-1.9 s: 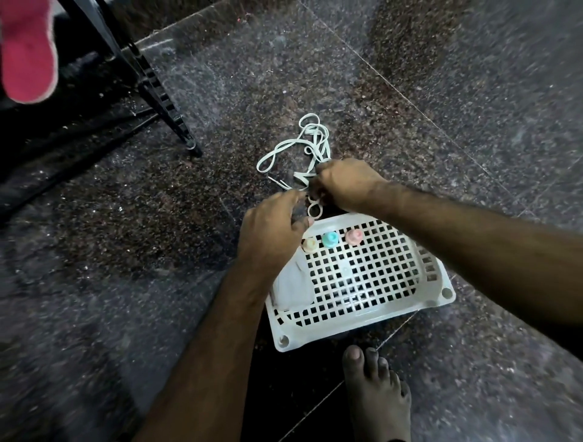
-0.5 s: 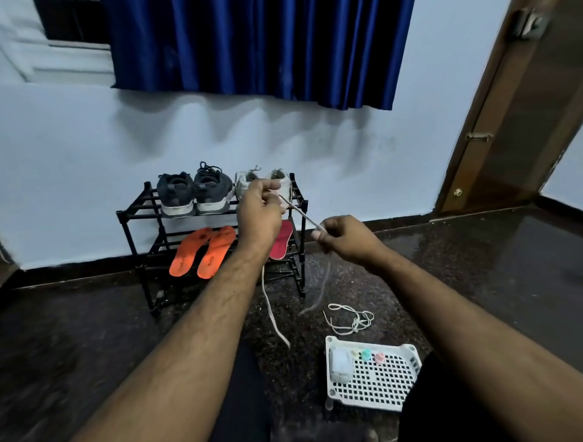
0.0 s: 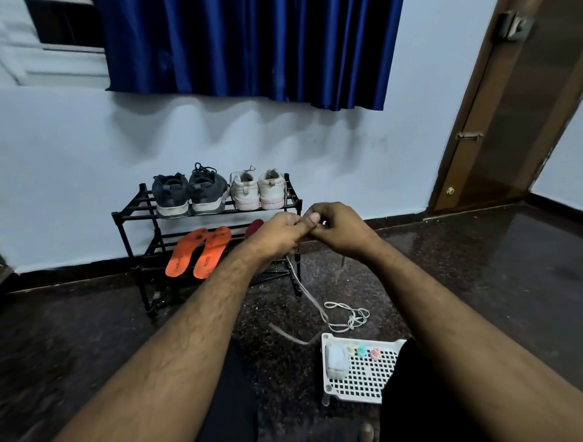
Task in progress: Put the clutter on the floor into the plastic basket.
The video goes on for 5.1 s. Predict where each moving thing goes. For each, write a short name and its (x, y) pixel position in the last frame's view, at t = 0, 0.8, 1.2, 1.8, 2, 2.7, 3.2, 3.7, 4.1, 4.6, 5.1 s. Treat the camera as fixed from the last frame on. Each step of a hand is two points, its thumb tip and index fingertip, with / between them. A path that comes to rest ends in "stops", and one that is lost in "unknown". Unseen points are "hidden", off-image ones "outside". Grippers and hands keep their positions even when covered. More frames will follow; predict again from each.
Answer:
white shoelace: (293, 266) (276, 271) (302, 260) (299, 252) (315, 246) (294, 203) (298, 213) (287, 224) (281, 233) (265, 196) (272, 206)
left hand: (315, 214)/(312, 237) (297, 212)/(298, 228) (317, 209)/(324, 227) (308, 192)/(315, 203) (312, 191)/(317, 200) (291, 186)/(293, 182) (304, 192)/(312, 192) (283, 191)/(299, 224) (293, 185)/(294, 224) (231, 164)/(280, 177) (258, 168)/(295, 198)
right hand: (305, 227)/(306, 229) (302, 221)/(303, 226) (308, 224)/(311, 233) (298, 213)/(291, 211) (300, 202)/(292, 202) (295, 209)/(283, 213) (297, 219)/(297, 238) (295, 200)/(298, 219) (286, 236)/(297, 250) (281, 233)/(285, 234) (282, 202)/(280, 206)

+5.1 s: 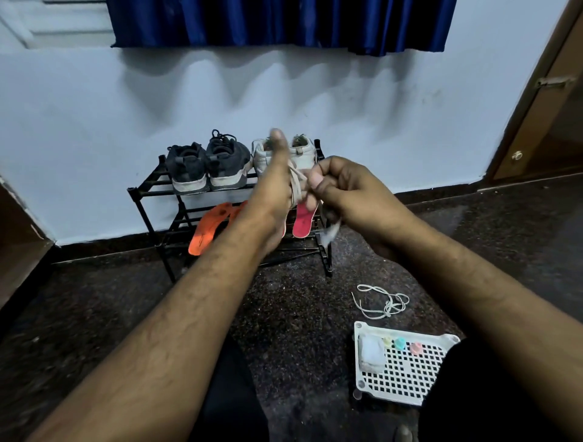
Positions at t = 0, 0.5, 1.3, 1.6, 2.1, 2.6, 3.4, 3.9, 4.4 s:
white shoelace: (297, 184) (304, 199) (284, 186) (312, 186) (318, 188) (335, 195) (361, 207) (377, 216) (400, 231)
left hand: (277, 133)/(328, 173) (287, 142)/(325, 217) (265, 131)/(288, 175) (303, 145)/(321, 202) (309, 147)/(332, 185) (358, 157)/(362, 188) (327, 159)/(370, 206) (331, 164)/(372, 207) (409, 232)/(402, 233)
right hand: (310, 179)/(308, 184) (312, 167)/(316, 169) (300, 191)/(299, 193) (316, 178)/(315, 181) (317, 188)/(319, 164) (349, 183)/(349, 192) (366, 202)/(363, 193) (389, 214)/(387, 208) (412, 232)/(413, 223)

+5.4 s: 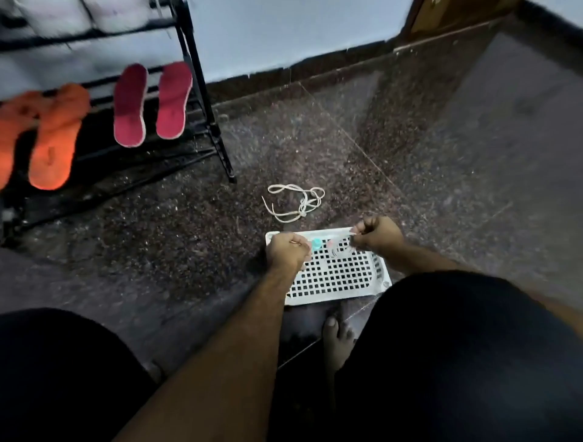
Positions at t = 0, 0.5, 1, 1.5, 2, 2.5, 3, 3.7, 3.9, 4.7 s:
white shoelace: (342, 246) (354, 261) (352, 253) (352, 253) (352, 253) (352, 253) (352, 253) (352, 253) (352, 253) hidden
white shoelace: (294, 201) (294, 201) (294, 201) (294, 201) (292, 197) (281, 200) (234, 183) outside outside outside
left hand: (301, 248)/(308, 249) (349, 277)/(348, 262) (324, 244)/(333, 242) (297, 218)/(302, 217) (266, 211)/(269, 209) (269, 206)/(276, 205) (211, 135)/(229, 129) outside outside unknown
right hand: (356, 248)/(355, 241) (360, 249)/(353, 249) (361, 240)/(353, 230) (326, 219)/(317, 214) (304, 213)/(300, 210) (282, 190)/(281, 194) (217, 120)/(209, 107) (110, 80)/(118, 135) outside/(12, 127) unknown

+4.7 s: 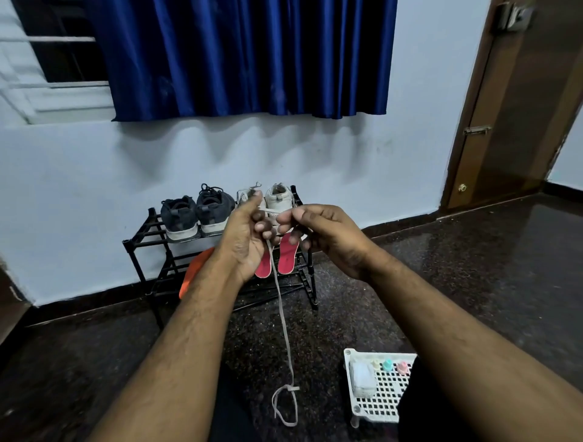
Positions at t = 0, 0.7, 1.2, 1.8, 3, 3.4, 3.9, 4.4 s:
white shoelace: (273, 264) (281, 263) (283, 280) (305, 225) (291, 231) (305, 224) (311, 237) (284, 256)
left hand: (260, 197)/(264, 214) (277, 186)/(293, 208) (267, 189)/(267, 202) (301, 210)/(301, 239) (258, 180)/(304, 220) (301, 203)/(296, 233) (307, 230)/(306, 244) (258, 208)/(263, 211)
right hand: (295, 213)/(280, 221) (295, 215)/(285, 235) (271, 254)/(275, 263) (306, 213)/(308, 233) (308, 218)/(312, 244) (300, 224)/(301, 240) (311, 213)/(309, 215) (302, 247)/(297, 262)

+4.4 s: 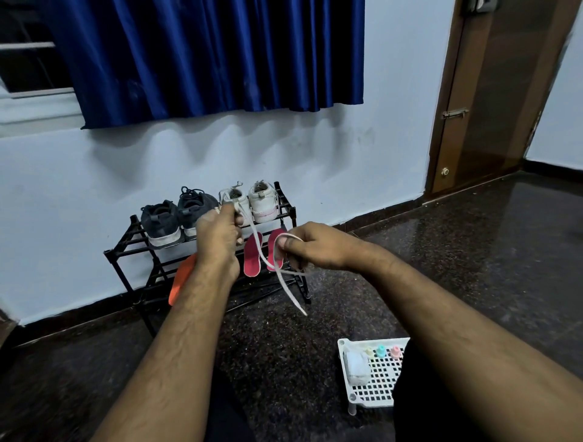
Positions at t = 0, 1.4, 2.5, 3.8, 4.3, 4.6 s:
white shoelace: (264, 253) (262, 220) (267, 215) (284, 244) (284, 224) (292, 235)
left hand: (234, 207)/(239, 210) (265, 196)/(269, 196) (250, 179)/(281, 201) (279, 195)/(290, 231) (277, 190)/(294, 240) (295, 196)/(287, 245)
right hand: (280, 243)/(277, 259) (267, 237)/(266, 253) (299, 213)/(297, 216) (291, 221)/(284, 223) (289, 203)/(291, 212) (293, 212)/(284, 216)

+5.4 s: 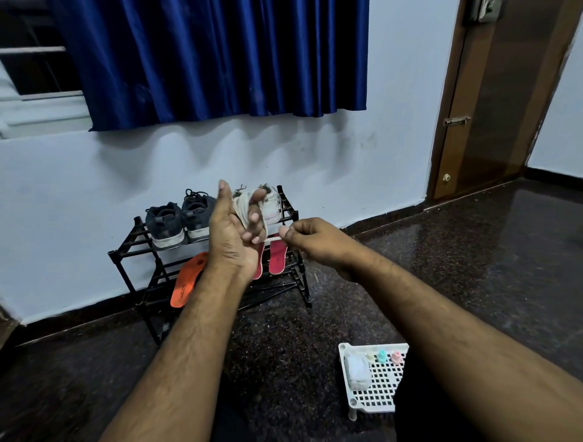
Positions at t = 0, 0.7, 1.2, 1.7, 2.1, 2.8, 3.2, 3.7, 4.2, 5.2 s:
white shoelace: (248, 211) (303, 219) (276, 211) (271, 207) (282, 208) (295, 218) (308, 224) (329, 252) (352, 299) (411, 383)
left hand: (226, 184)/(268, 195) (298, 203)/(308, 245) (296, 203)/(298, 211) (284, 197)/(279, 199) (296, 202)/(310, 206) (313, 209)/(316, 218) (293, 219)/(297, 226) (317, 246)/(324, 248) (345, 303)/(346, 303) (403, 384)/(400, 382)
right hand: (280, 229)/(288, 248) (298, 214)/(303, 215) (292, 212)/(290, 217) (285, 229)/(280, 218) (288, 216)/(297, 227) (309, 216)/(316, 223) (319, 225)/(319, 228) (340, 258)/(339, 258) (362, 298)/(366, 299) (420, 388)/(428, 390)

